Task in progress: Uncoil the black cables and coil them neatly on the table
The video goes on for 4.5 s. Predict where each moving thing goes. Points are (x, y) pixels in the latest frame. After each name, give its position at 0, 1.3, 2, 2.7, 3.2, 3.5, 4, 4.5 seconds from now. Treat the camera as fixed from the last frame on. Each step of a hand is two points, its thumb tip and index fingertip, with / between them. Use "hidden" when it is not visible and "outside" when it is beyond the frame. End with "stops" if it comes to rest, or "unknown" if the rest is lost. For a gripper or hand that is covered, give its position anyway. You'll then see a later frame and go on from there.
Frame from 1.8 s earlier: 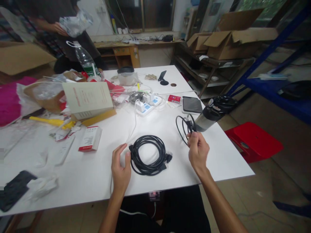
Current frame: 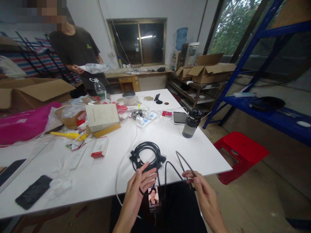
black cable: (168, 165) (148, 157) (164, 141) (165, 141) (165, 141) (165, 141) (163, 142) (164, 137)
left hand: (140, 168)/(148, 164) (140, 156)/(130, 147) (143, 162)/(137, 150) (142, 161)/(145, 157) stops
right hand: (195, 178)/(187, 176) (145, 176)/(147, 167) (171, 152)/(169, 142) (187, 158)/(186, 153) (188, 158)/(186, 153) (187, 158)/(186, 153) (168, 150)/(166, 141) (160, 144)/(162, 144)

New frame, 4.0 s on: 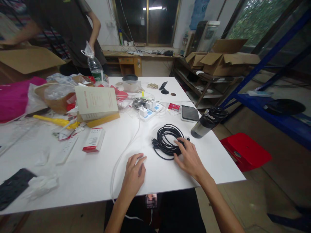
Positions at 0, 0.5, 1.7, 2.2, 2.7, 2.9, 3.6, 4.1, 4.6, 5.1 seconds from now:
black cable: (170, 140) (169, 134) (168, 169) (179, 174) (182, 186) (164, 160) (159, 183) (151, 186) (154, 169) (150, 161)
left hand: (143, 164)/(148, 158) (142, 164)/(147, 158) (162, 204)/(167, 186) (169, 227)/(169, 209) (144, 225)/(142, 214) (105, 204)/(100, 185) (127, 182)/(129, 171) (139, 168)/(131, 151) (141, 167)/(137, 160) (148, 178)/(152, 172)
right hand: (177, 153)/(175, 142) (167, 143)/(168, 143) (178, 188)/(174, 196) (200, 196)/(188, 198) (217, 190)/(200, 181) (247, 189)/(229, 183) (185, 192)/(172, 190) outside/(145, 217) (163, 185)/(160, 184) (155, 177)/(156, 165)

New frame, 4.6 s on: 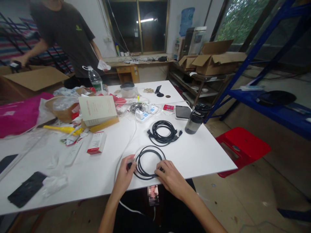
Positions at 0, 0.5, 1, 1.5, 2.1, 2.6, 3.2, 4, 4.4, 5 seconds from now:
black cable: (149, 162) (145, 155) (145, 152) (144, 151) (144, 151) (143, 156) (143, 156) (143, 156) (143, 156) hidden
black cable: (163, 132) (163, 132) (163, 130) (163, 129) (182, 107) (191, 139) (170, 162) (164, 178) (153, 168) (143, 155)
left hand: (137, 161)/(135, 156) (144, 171)/(148, 166) (147, 168)/(147, 162) (146, 168)/(146, 162) (146, 168)/(145, 161) (159, 189)/(159, 172) (108, 183)/(114, 175) (149, 165)/(162, 166) (132, 155)/(134, 172) (136, 153)/(126, 146)
right hand: (158, 176)/(155, 175) (151, 170)/(151, 159) (158, 142)/(159, 136) (160, 136)/(162, 135) (188, 106)/(190, 114) (204, 146)/(203, 159) (228, 169)/(214, 170) (191, 217)/(178, 217) (161, 199)/(157, 194) (142, 172)/(146, 165)

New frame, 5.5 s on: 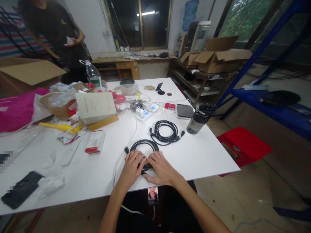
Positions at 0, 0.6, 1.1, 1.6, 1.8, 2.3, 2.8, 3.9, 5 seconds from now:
black cable: (166, 131) (166, 131) (166, 131) (166, 131) (166, 131) (166, 129) (165, 124) hidden (176, 162)
left hand: (145, 159)/(146, 160) (145, 167)/(144, 166) (143, 167)/(142, 158) (138, 166)/(139, 158) (136, 165)/(137, 159) (134, 166)/(137, 159) (134, 166)/(136, 160) (156, 179)/(147, 160) (160, 175)/(161, 172)
right hand: (144, 178)/(145, 164) (151, 169)/(149, 164) (165, 161)/(159, 152) (183, 159)/(183, 149) (181, 158)/(182, 148) (162, 140)/(162, 135) (166, 126)/(166, 129) unknown

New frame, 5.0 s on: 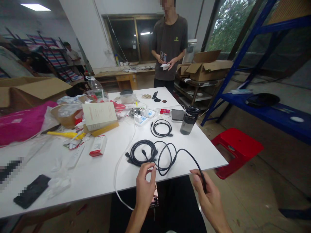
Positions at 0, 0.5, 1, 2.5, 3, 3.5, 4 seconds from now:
black cable: (168, 155) (176, 163) (177, 165) (143, 149) stops
black cable: (161, 128) (161, 128) (161, 128) (161, 128) (160, 127) (163, 128) (175, 132)
left hand: (155, 168)/(156, 166) (134, 172)/(130, 164) (129, 173)/(128, 165) (140, 157)/(144, 155) (148, 161)/(147, 156) stops
right hand: (194, 177)/(191, 173) (221, 174)/(216, 173) (221, 169)/(214, 166) (142, 169)/(144, 159) (157, 137)/(158, 133) (158, 136)/(162, 137) (177, 133)/(177, 139)

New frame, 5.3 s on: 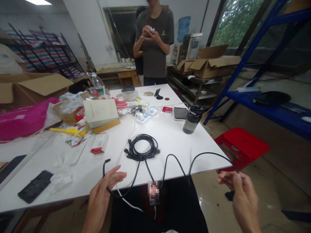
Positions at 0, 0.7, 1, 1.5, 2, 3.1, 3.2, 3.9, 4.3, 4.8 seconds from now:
black cable: (168, 162) (158, 176) (152, 163) (146, 141) (142, 145) (170, 131) stops
left hand: (110, 173)/(118, 168) (146, 167)/(156, 166) (135, 155)/(141, 153) (141, 143)/(140, 142) (138, 148)/(131, 139) (137, 148)/(137, 146) stops
right hand: (235, 174)/(229, 174) (177, 194)/(171, 193) (169, 192)/(157, 189) (158, 149)/(151, 151) (151, 155)/(147, 148) (174, 148)/(179, 137) (176, 151)/(182, 139) (177, 150)/(181, 139) (168, 137)/(163, 130) (166, 137)/(165, 135)

